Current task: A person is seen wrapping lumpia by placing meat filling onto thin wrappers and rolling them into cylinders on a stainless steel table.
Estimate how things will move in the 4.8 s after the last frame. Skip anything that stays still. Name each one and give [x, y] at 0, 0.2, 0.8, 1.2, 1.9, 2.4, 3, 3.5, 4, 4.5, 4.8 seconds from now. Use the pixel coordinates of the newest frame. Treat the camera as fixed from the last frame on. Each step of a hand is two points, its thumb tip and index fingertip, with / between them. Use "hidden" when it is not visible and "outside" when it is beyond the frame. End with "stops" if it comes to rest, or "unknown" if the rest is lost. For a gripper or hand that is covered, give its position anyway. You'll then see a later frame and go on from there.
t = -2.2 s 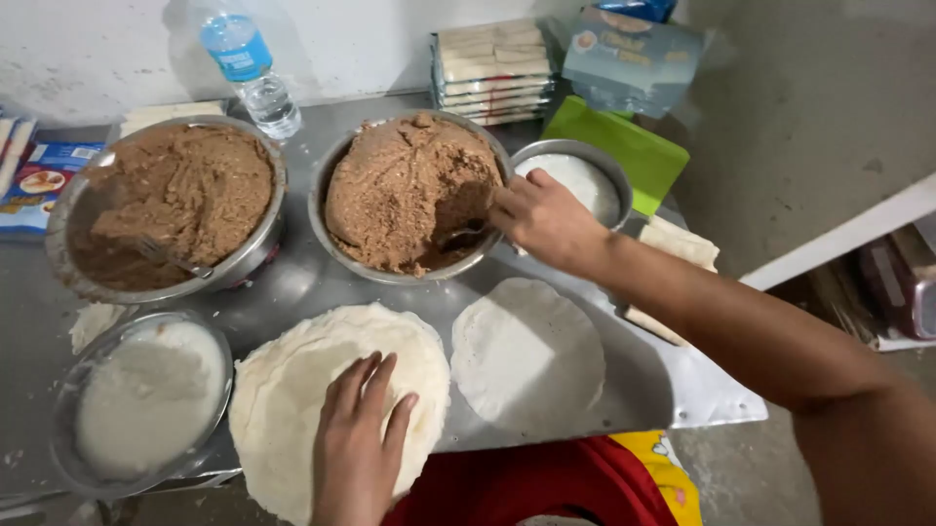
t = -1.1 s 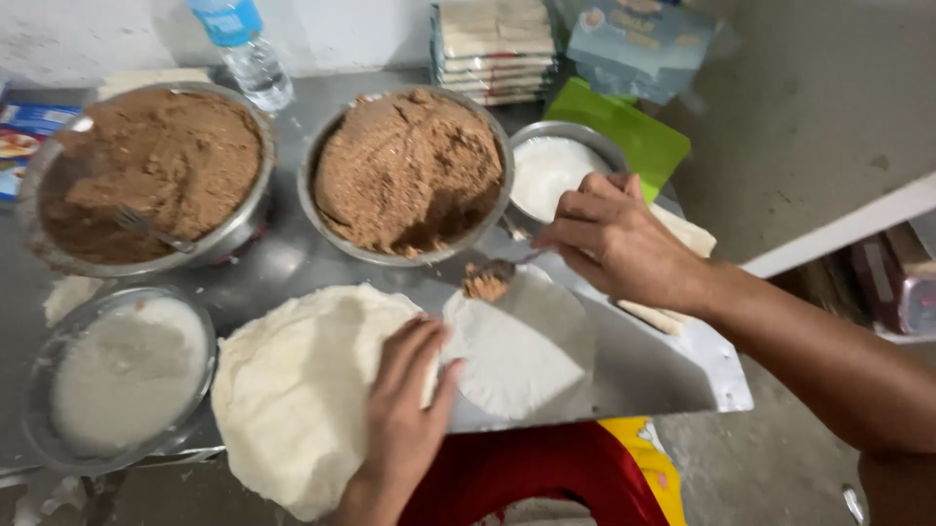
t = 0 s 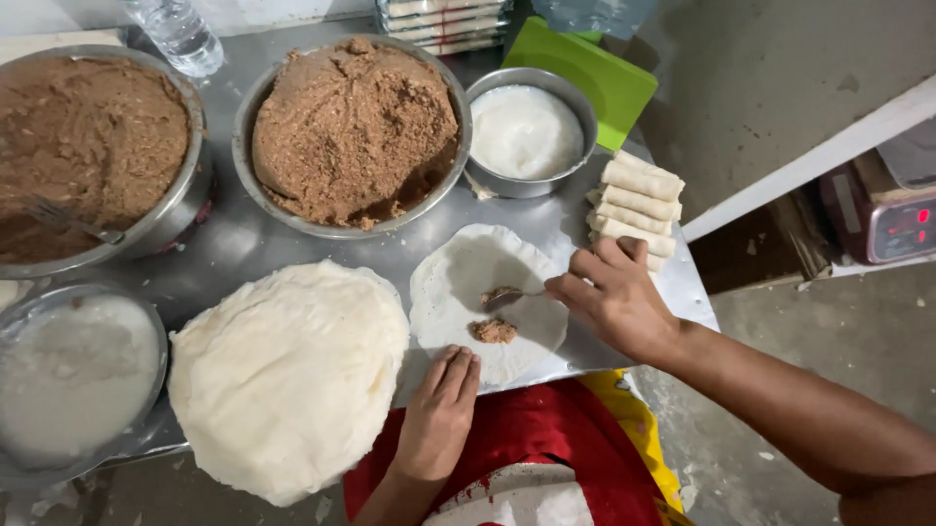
metal spoon: [519, 294] [516, 312] [422, 190] [452, 173] stops
thin lumpia wrapper: [488, 307] [488, 307] [489, 281] [478, 274] [484, 290] [513, 323] [508, 316] [506, 305] [502, 299] [502, 294] [499, 285]
left hand: [459, 385]/[478, 359] [463, 378]/[477, 362] [456, 278]/[453, 282] [479, 318]/[476, 310] [447, 359]/[455, 325] [483, 387]/[485, 360] [512, 375]/[520, 345] [498, 361]/[512, 345] [500, 344]/[498, 323] [493, 321]/[493, 310] [493, 337]/[500, 314]
right hand: [550, 283]/[554, 282] [547, 308]/[551, 299] [449, 194]/[443, 192] [481, 309]/[485, 302] [533, 320]/[509, 299] [573, 359]/[545, 337] [558, 376]/[539, 341] [546, 352]/[524, 334] [527, 339]/[520, 316] [523, 310]/[518, 303] [529, 335]/[512, 305]

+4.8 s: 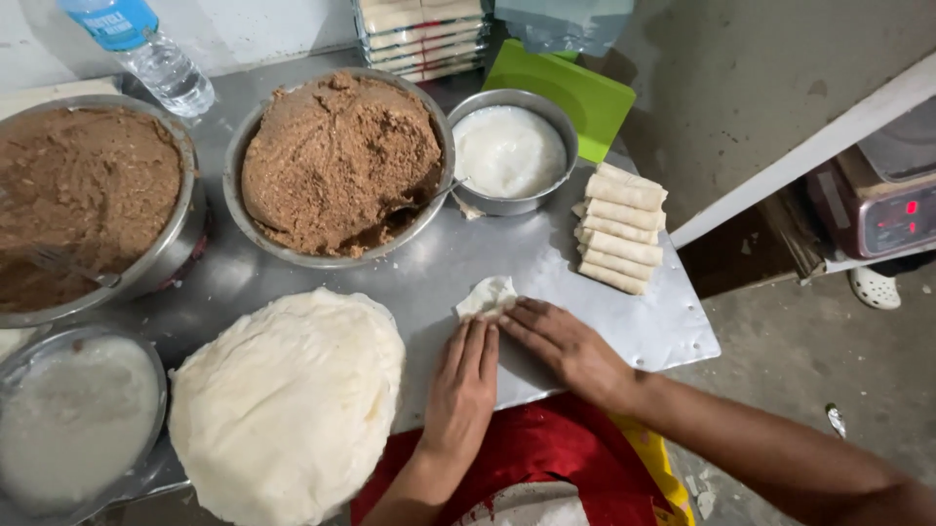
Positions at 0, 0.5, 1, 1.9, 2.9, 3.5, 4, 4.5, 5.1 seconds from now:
thin lumpia wrapper: [488, 302] [479, 280] [525, 296] [624, 230] stops
thin lumpia wrapper: hidden hidden hidden [496, 387] [499, 373] [476, 364] [530, 368] [486, 275] [476, 324]
thin lumpia wrapper: hidden hidden hidden hidden hidden [439, 380] [321, 378] [289, 381] [289, 381]
left hand: [487, 355]/[491, 332] [471, 300]/[461, 265] [478, 350]/[464, 324] [379, 383]/[451, 341] [486, 359]/[471, 348] [375, 375]/[384, 365] [442, 422]/[327, 335] [436, 346]/[458, 303] [534, 369]/[533, 326]
right hand: [519, 351]/[502, 322] [481, 311]/[471, 250] [549, 284]/[551, 279] [502, 338]/[497, 326] [492, 346]/[483, 335] [506, 303]/[499, 309] [531, 357]/[520, 366] [592, 283]/[568, 284] [487, 191]/[491, 170]

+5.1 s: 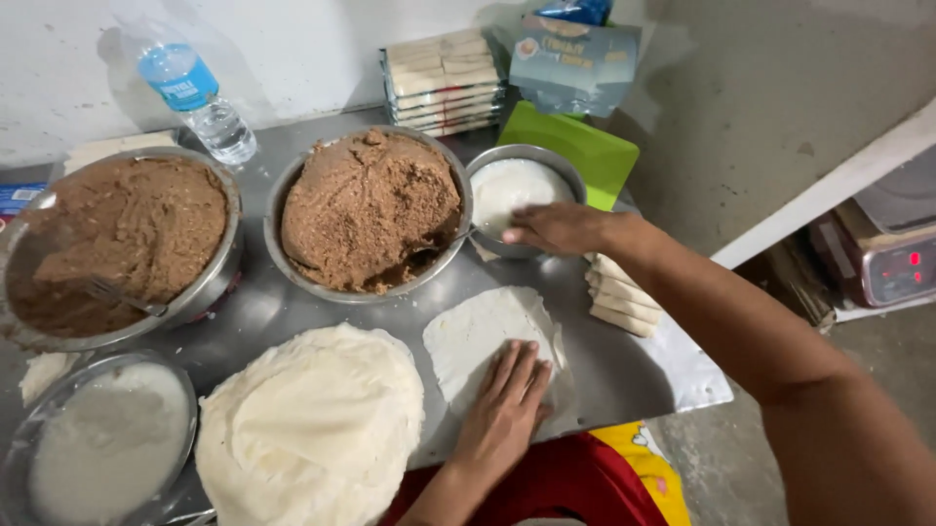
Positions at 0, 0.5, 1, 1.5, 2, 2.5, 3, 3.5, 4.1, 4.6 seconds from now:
metal spoon: [450, 244] [450, 244] [450, 244] [438, 232] [430, 241] [465, 288] [530, 357] [544, 353] [516, 342] [455, 227]
left hand: [549, 407]/[547, 364] [494, 464]/[487, 435] [492, 462]/[489, 432] [483, 397]/[485, 376] [472, 398]/[478, 380] [475, 405]/[480, 380] [527, 379]/[518, 382] [519, 415]/[478, 357] [484, 423]/[492, 414] [476, 336]/[474, 335]
right hand: [505, 236]/[508, 218] [473, 427]/[431, 365] [492, 353]/[471, 294] [478, 219]/[454, 205] [471, 220]/[469, 227] [497, 251]/[487, 259] [551, 346]/[559, 337] [564, 338]/[583, 329] [561, 324]/[543, 330] [476, 287]/[467, 282]

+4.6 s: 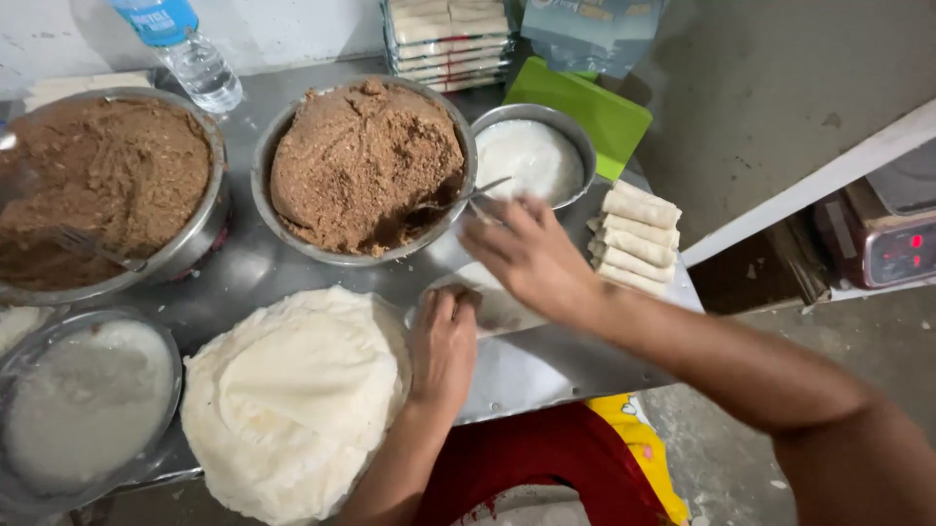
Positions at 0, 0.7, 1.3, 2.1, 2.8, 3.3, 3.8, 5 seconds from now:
thin lumpia wrapper: [490, 300] [491, 303] [520, 345] [515, 340] [515, 335] [513, 327] [511, 323] [527, 335]
left hand: [474, 301]/[473, 300] [456, 370]/[466, 338] [492, 402]/[495, 375] [517, 381]/[518, 367] [512, 382]/[509, 366] [503, 381]/[512, 351] [502, 351]/[497, 334] [516, 354]/[508, 329]
right hand: [477, 249]/[469, 244] [540, 333]/[520, 312] [577, 393]/[559, 363] [532, 410]/[530, 374] [552, 369]/[543, 360] [538, 366]/[527, 341] [531, 333]/[524, 327] [537, 342]/[531, 316]

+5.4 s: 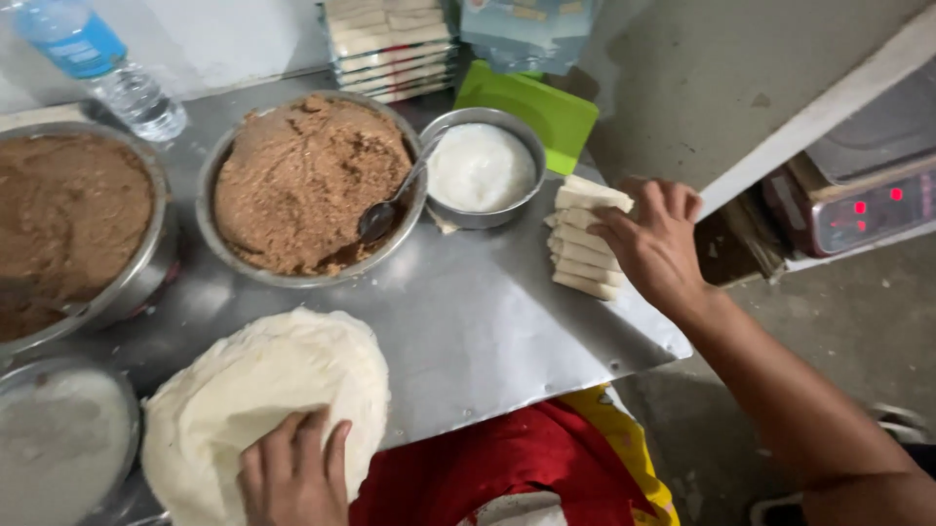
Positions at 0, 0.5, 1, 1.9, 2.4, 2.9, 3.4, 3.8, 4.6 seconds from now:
metal spoon: [402, 190] [402, 190] [402, 190] [402, 190] [402, 190] [377, 224] [381, 223] [397, 230] [501, 328]
thin lumpia wrapper: [278, 402] [488, 409] [473, 304] [467, 334] stops
left hand: [350, 420]/[324, 410] [355, 394]/[441, 351] [423, 390]/[459, 351] [461, 432]/[452, 402] [463, 445]/[453, 420] [288, 382]/[270, 358] [286, 382]/[270, 360] [291, 386]/[273, 359] [489, 362]/[454, 307]
right hand: [592, 230]/[595, 210] [486, 372]/[495, 381] [540, 325]/[517, 320] [428, 387]/[385, 329] [434, 177]/[423, 179] [424, 211]/[387, 213] [419, 195]/[392, 208] [429, 211]/[409, 209] [521, 308]/[534, 298]

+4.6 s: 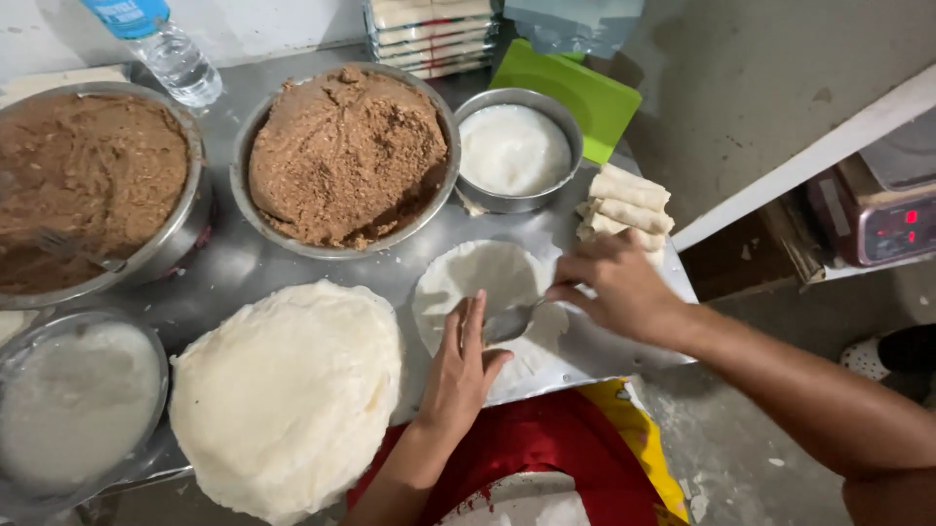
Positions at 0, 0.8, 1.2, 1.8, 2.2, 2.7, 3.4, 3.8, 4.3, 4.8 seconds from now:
metal spoon: [522, 314] [440, 192] [440, 172] stops
thin lumpia wrapper: [490, 311] [489, 293] [477, 279] [480, 290] [482, 289] [507, 325] [494, 311] [494, 309] [493, 306] [489, 295]
left hand: [508, 347]/[478, 289] [464, 346]/[469, 336] [462, 303]/[458, 297] [449, 348]/[457, 326] [453, 334]/[454, 312] [477, 380]/[473, 364] [480, 358]/[498, 330] [478, 342]/[485, 322] [479, 322]/[479, 316] [474, 335]/[481, 303]
right hand: [545, 294]/[559, 285] [505, 191]/[480, 184] [473, 290]/[474, 281] [525, 324]/[504, 309] [533, 292]/[520, 281] [575, 354]/[573, 339] [533, 339]/[522, 315] [519, 322]/[509, 317] [513, 301]/[503, 305] [500, 332]/[489, 289]

